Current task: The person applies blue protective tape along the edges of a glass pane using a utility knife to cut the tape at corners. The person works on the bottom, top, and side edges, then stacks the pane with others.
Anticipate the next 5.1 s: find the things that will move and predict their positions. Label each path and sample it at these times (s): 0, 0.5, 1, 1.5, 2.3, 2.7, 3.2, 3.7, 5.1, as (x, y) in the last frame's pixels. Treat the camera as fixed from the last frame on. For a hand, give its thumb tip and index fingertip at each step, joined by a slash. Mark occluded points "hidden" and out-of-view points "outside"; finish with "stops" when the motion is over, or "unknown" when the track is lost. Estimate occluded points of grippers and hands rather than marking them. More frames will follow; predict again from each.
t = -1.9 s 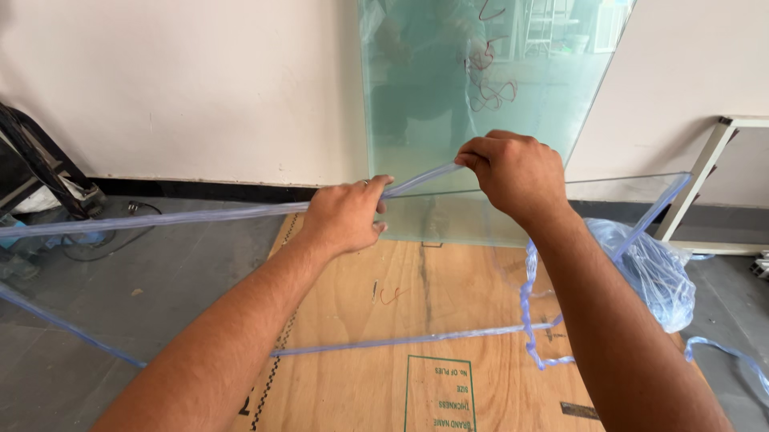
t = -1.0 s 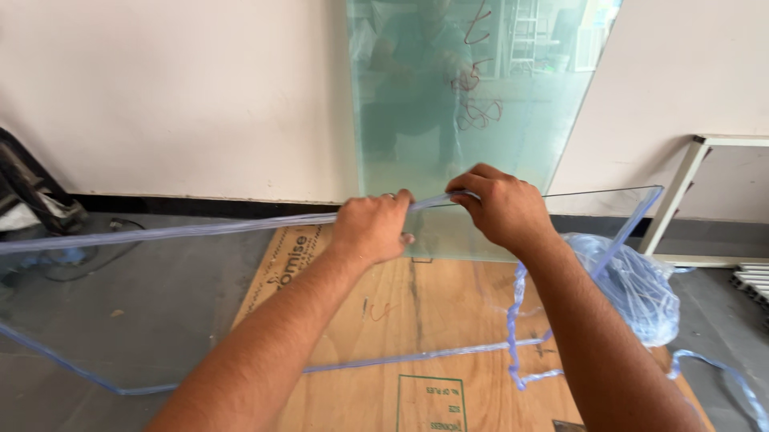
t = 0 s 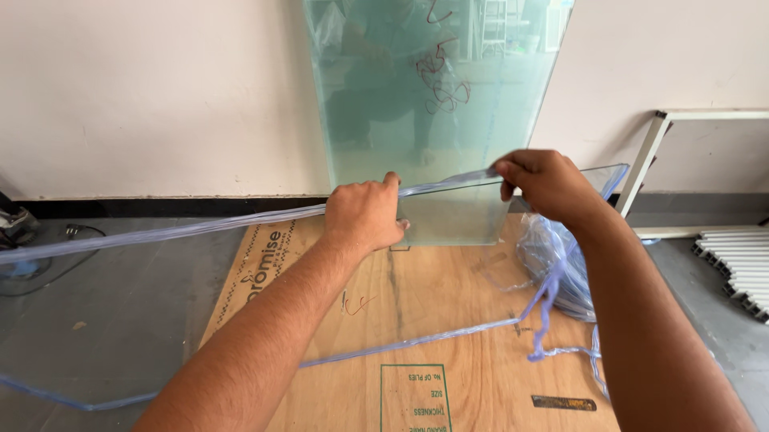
translucent blue edging strip: (449, 182) (460, 188) (459, 182) (474, 189) (483, 178) (479, 176) (502, 179) (534, 191) (513, 223)
left hand: (403, 228)/(383, 194) (434, 229)/(425, 181) (433, 228)/(418, 197) (428, 223)/(414, 198) (458, 220)/(441, 181) (454, 208)/(434, 174) (479, 203)/(478, 152) (477, 201)/(473, 169) (489, 178)/(470, 172)
right hand: (502, 166)/(495, 174) (496, 171)/(491, 173) (484, 168)/(487, 165) (548, 192)/(525, 180) (521, 169)/(514, 164) (517, 178)/(516, 170) (539, 183)/(535, 172) (619, 211)/(608, 195) (740, 277)/(752, 257)

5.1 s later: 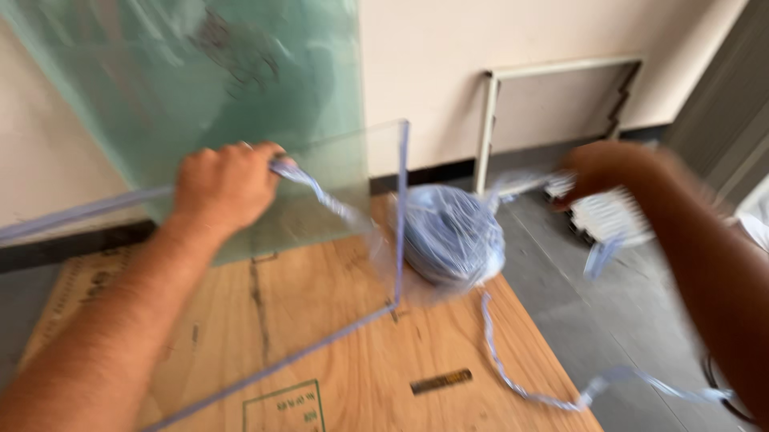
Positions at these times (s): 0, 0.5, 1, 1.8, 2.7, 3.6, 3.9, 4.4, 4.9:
translucent blue edging strip: (342, 210) (276, 171) (286, 174) (305, 162) (338, 142) (352, 127) (376, 126) (372, 130) (366, 126)
left hand: (290, 162)/(271, 158) (267, 176)/(268, 155) (270, 194)/(263, 134) (264, 200)/(257, 139) (293, 197)/(278, 135) (318, 192)/(302, 160) (357, 174)/(336, 124) (357, 177)/(333, 118) (348, 178)/(339, 129)
right hand: (576, 221)/(585, 198) (292, 188)/(288, 171) (308, 176)/(304, 177) (354, 158)/(348, 148) (397, 128)/(401, 126) (387, 101)/(401, 105) (389, 100)/(401, 107) (400, 112)/(403, 112) (395, 106)/(393, 104)

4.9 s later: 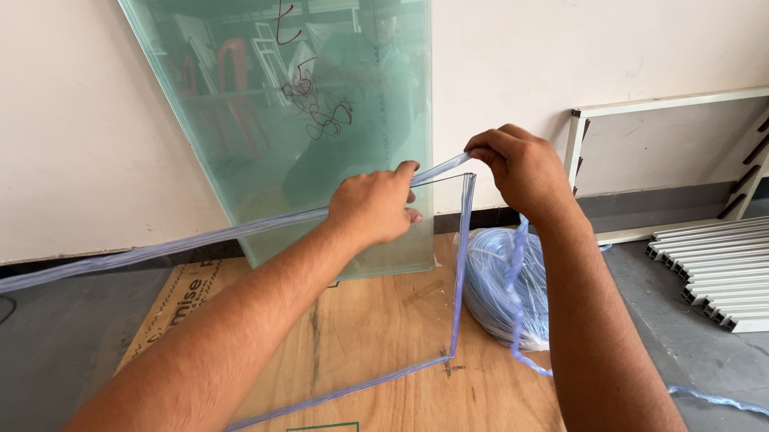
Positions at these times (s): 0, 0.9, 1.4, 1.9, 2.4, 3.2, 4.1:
translucent blue edging strip: (441, 168) (453, 176) (466, 171) (468, 163) (483, 166) (481, 166) (460, 170)
dark metal knife blade: outside outside outside outside outside hidden (469, 161)
left hand: (416, 219)/(413, 169) (435, 221)/(426, 187) (434, 209)/(443, 175) (460, 167)/(453, 161) (464, 176)/(456, 168) (462, 176)/(454, 170) (454, 170)/(446, 169)
right hand: (473, 150)/(471, 147) (478, 163)/(474, 159) (479, 162)/(474, 159) (479, 163)/(474, 156) (547, 241)/(549, 240) (557, 249)/(553, 241) (471, 186)/(476, 164)

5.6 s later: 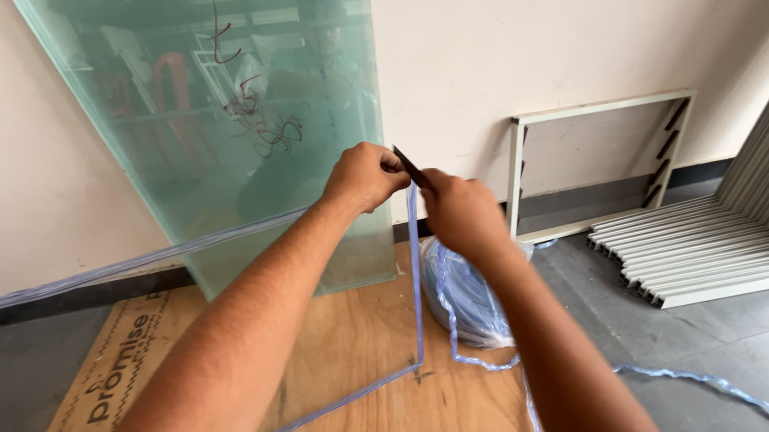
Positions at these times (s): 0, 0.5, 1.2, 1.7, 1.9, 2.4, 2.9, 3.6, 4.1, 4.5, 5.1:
dark metal knife blade: (412, 170) (419, 180) (409, 167) (399, 162) (417, 179) (404, 167) (419, 176) (419, 177) (403, 166) (398, 162) (417, 151)
left hand: (408, 180)/(400, 178) (408, 181)/(400, 177) (400, 179)/(395, 181) (403, 179)/(398, 180) (403, 179)/(396, 179) (403, 177)/(397, 176) (401, 175)/(396, 178) (403, 174)/(398, 178) (405, 175)/(399, 181) (401, 171)/(393, 180) (395, 169)/(392, 171)
right hand: (425, 187)/(423, 182) (440, 198)/(437, 200) (429, 186)/(427, 176) (412, 173)/(413, 171) (446, 189)/(442, 195) (417, 170)/(414, 174) (446, 187)/(443, 190) (443, 188)/(441, 187) (416, 172)/(420, 181) (416, 173)/(417, 178) (404, 184)/(421, 173)

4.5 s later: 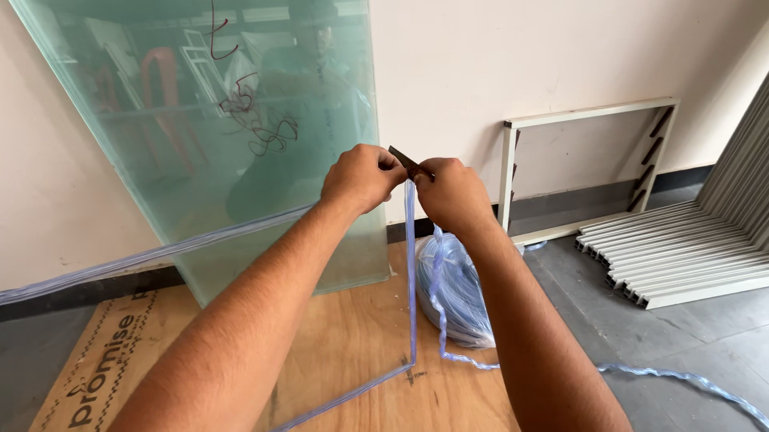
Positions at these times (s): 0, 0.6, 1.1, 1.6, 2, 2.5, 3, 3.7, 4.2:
dark metal knife blade: (407, 163) (424, 154) (436, 149) (409, 180) (407, 187) (413, 181) (408, 167) (411, 172) (409, 178)
right hand: (421, 175)/(421, 180) (408, 186)/(424, 175) (436, 179)/(434, 176) (406, 214)/(416, 209) (407, 217)/(413, 210) (424, 201)/(428, 207) (414, 187)/(418, 190) (415, 192)/(418, 196) (414, 196)/(419, 203)

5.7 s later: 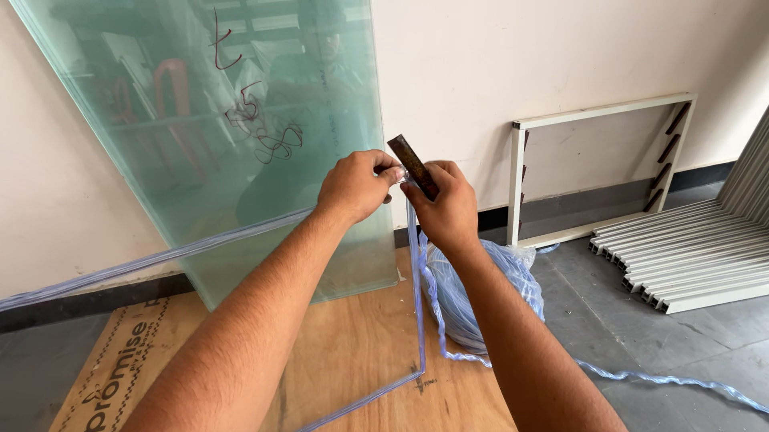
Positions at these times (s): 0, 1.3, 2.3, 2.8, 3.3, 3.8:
translucent blue edging strip: (406, 179) (419, 187) (389, 170) (396, 181) (405, 184) (405, 187)
dark metal knife blade: (412, 166) (435, 181) (492, 197) (450, 183) (445, 187) (434, 177)
left hand: (401, 172)/(398, 175) (396, 193)/(398, 188) (397, 212)/(371, 157) (386, 222)/(379, 182) (379, 217)/(386, 187) (398, 209)/(388, 187)
right hand: (405, 186)/(416, 174) (423, 201)/(430, 220) (463, 219)/(471, 211) (416, 202)/(410, 192) stops

